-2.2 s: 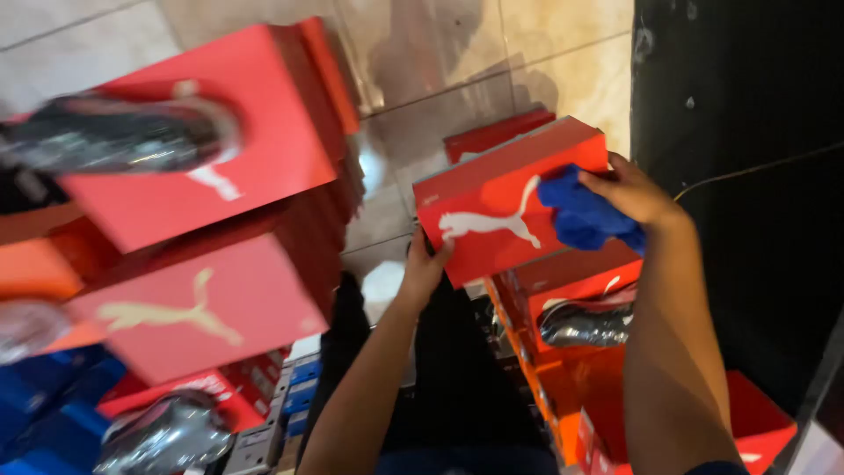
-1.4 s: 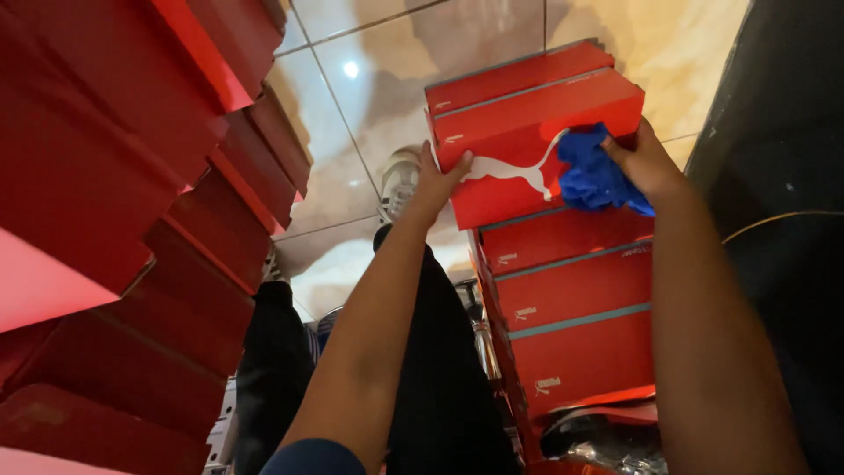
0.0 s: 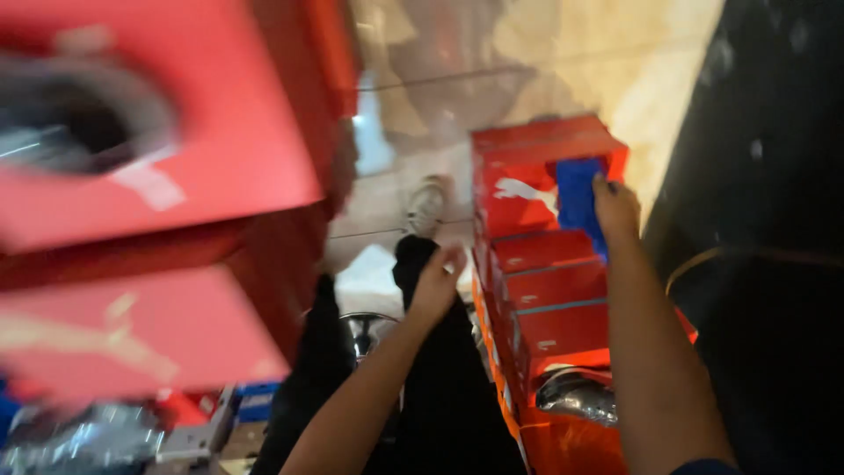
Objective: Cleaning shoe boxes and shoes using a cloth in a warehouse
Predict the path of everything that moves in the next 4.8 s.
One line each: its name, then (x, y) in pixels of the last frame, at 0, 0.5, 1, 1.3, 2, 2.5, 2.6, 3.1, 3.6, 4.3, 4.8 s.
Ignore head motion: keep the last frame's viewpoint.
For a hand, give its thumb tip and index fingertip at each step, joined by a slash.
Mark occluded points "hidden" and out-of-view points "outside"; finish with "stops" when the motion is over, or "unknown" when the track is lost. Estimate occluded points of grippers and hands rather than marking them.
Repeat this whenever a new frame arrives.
blue cleaning cloth: (579, 201) (360, 396) (179, 349) (195, 301) (194, 293) (157, 318) (158, 325) (71, 430) outside outside outside
red Puma shoe box: hidden outside (27, 312) (82, 269) (114, 255) (48, 285) (38, 291) outside outside outside (29, 427)
left hand: (463, 263)/(460, 250) (254, 411)/(264, 401) (41, 330)/(14, 325) (58, 291)/(37, 294) (85, 268)/(78, 264) (1, 310)/outside outside outside outside outside outside/(1, 408)
right hand: (599, 178)/(600, 194) (340, 379)/(338, 373) (144, 329)/(167, 300) (167, 274)/(176, 270) (154, 273)/(195, 247) (134, 300)/(148, 288) (135, 305)/(148, 292) (44, 417)/(68, 382) outside/(230, 420) outside (124, 473)/outside

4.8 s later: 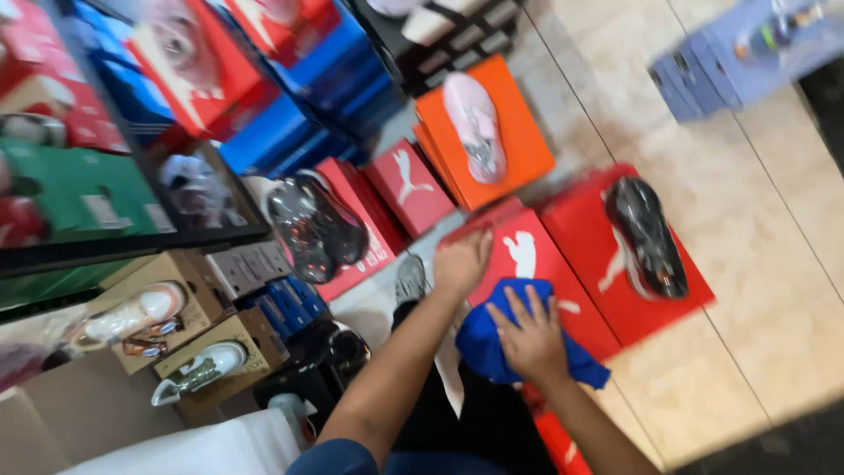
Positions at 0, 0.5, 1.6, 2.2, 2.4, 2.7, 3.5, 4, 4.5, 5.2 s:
blue cleaning cloth: (508, 335) (520, 290) (547, 251) (517, 266) (520, 279) (514, 259) (471, 261) (487, 279) (521, 383) (522, 277)
red Puma shoe box: (530, 284) (541, 292) (535, 314) (542, 300) (544, 287) (536, 287) (535, 296) (535, 293) (525, 280) (545, 305)
left hand: (492, 235)/(483, 242) (470, 234)/(467, 208) (499, 254)/(476, 241) (474, 245)/(469, 247) (515, 291)/(523, 250) (523, 293)/(543, 257) (458, 280)/(462, 276) (486, 296)/(464, 291) (535, 395)/(514, 393) (496, 238)/(495, 219)
right hand: (500, 331)/(488, 306) (486, 285)/(488, 248) (531, 255)/(561, 219) (489, 256)/(514, 221) (533, 302)/(570, 279) (553, 323)/(604, 320) (552, 321)/(605, 320) (546, 327)/(600, 314) (545, 330)/(602, 308) (492, 302)/(509, 272)

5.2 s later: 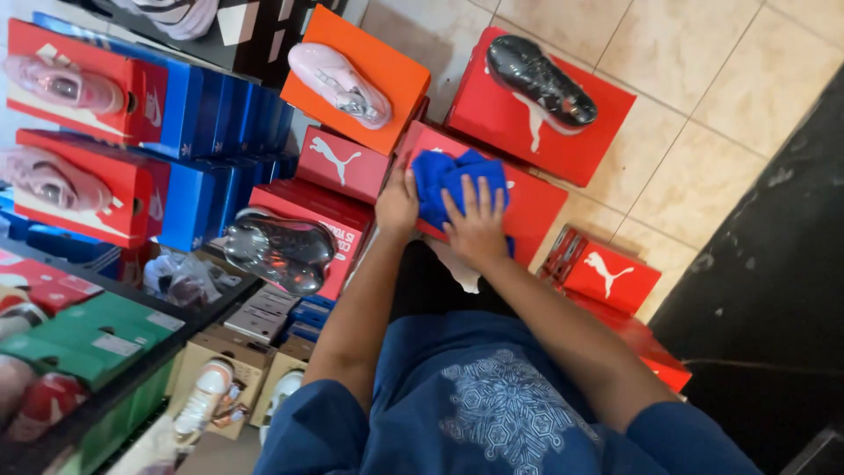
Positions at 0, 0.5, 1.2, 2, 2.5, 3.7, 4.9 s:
blue cleaning cloth: (455, 187) (478, 155) (470, 183) (526, 277) (603, 162) (561, 112) (550, 111)
red Puma shoe box: (485, 198) (469, 185) (485, 184) (492, 199) (541, 139) (519, 133) (518, 130)
left hand: (411, 171)/(405, 155) (422, 173)/(413, 159) (410, 178)/(406, 161) (420, 169)/(411, 165) (476, 38)/(479, 36) (470, 34)/(469, 43) (464, 40)/(462, 47)
right hand: (443, 222)/(442, 190) (466, 129)/(476, 137) (441, 214)/(448, 184) (532, 258)/(541, 263) (600, 163)/(624, 165) (550, 136)/(576, 111) (543, 137)/(565, 112)

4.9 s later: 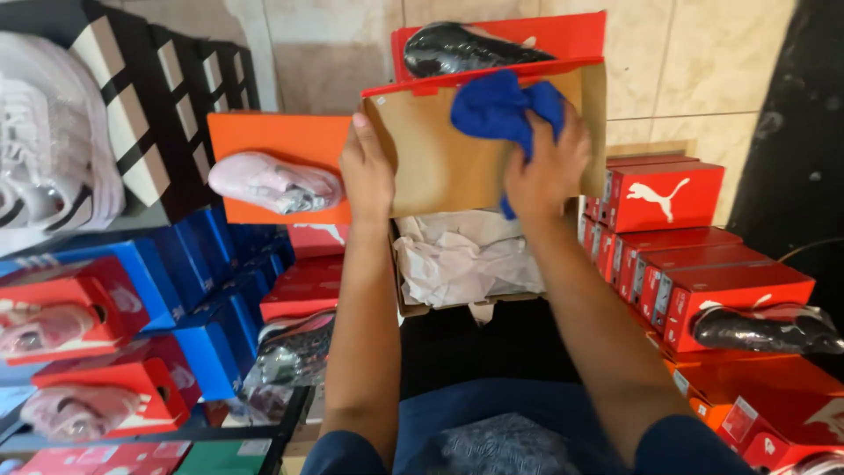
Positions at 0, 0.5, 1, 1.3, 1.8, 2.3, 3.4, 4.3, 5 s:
blue cleaning cloth: (506, 113) (528, 316) (599, 289) (615, 276) (828, 237) (745, 230) (654, 297) (391, 253) (367, 249)
red Puma shoe box: (472, 198) (484, 225) (482, 255) (504, 250) (727, 208) (690, 204) (686, 209) stops
left hand: (359, 113)/(366, 105) (315, 219)/(372, 208) (414, 278)/(388, 255) (438, 276)/(421, 256) (648, 237)/(626, 218) (649, 220)/(627, 210) (559, 305)/(555, 304) (300, 235)/(291, 231) (304, 217)/(295, 218)
right hand: (512, 144)/(525, 108) (558, 290)/(544, 279) (581, 274)/(594, 234) (592, 262)/(582, 236) (810, 223)/(797, 210) (732, 215)/(736, 207) (633, 301)/(624, 296) (377, 248)/(392, 223) (360, 234)/(354, 239)

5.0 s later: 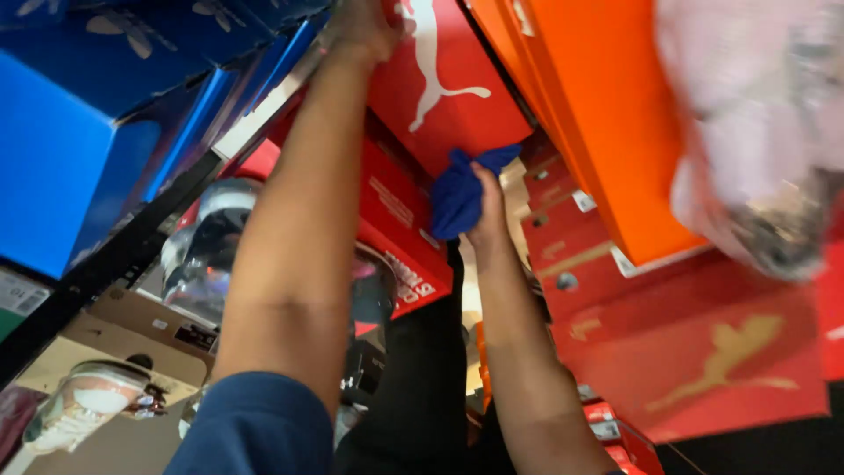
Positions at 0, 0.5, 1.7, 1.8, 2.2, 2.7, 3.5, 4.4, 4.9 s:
blue cleaning cloth: (460, 191) (473, 333) outside outside outside outside outside (795, 471) outside
red Puma shoe box: (443, 77) (442, 157) outside (800, 456) outside outside (767, 464) outside outside
left hand: (405, 26)/(386, 5) (375, 93)/outside (788, 453)/(743, 368) (774, 425)/(730, 349) (767, 433)/(740, 363) (771, 430)/(714, 342) (782, 433)/(788, 382) outside (757, 398)/(761, 335)
right hand: (475, 167)/(455, 158) (501, 297)/(496, 272) outside (715, 459)/outside outside outside outside (713, 437)/(814, 432) outside

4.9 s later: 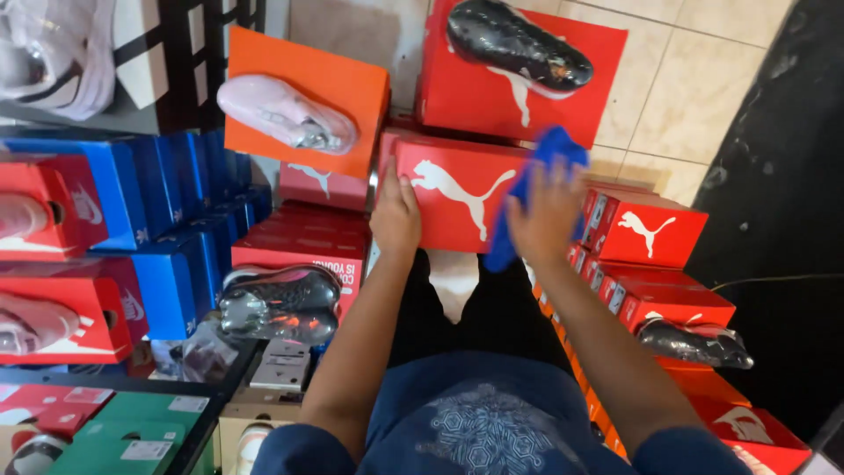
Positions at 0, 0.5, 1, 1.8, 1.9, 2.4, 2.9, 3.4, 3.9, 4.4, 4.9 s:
blue cleaning cloth: (537, 195) (544, 214) (535, 242) (495, 227) (471, 230) (391, 235) (414, 254) (499, 262) (472, 262) (375, 221) (474, 195)
red Puma shoe box: (472, 195) (470, 192) (467, 191) (455, 218) (463, 223) (472, 204) (471, 216) (469, 215) (468, 218) (471, 220) (465, 223)
left hand: (405, 180)/(393, 159) (401, 180)/(389, 163) (420, 173)/(386, 165) (511, 245)/(488, 224) (482, 250)/(452, 241) (395, 230)/(392, 227) (411, 250)/(417, 238) (476, 258)/(478, 247) (476, 250)/(471, 243) (428, 201)/(390, 196) (427, 209)/(414, 183)
right hand: (505, 194)/(532, 162) (522, 228)/(561, 191) (530, 237)/(535, 218) (508, 228)/(491, 210) (504, 206)/(502, 156) (492, 215)/(470, 153) (486, 220)/(469, 161) (485, 218)/(467, 158) (485, 220)/(470, 159) (489, 216)/(472, 158) (529, 182)/(555, 139)

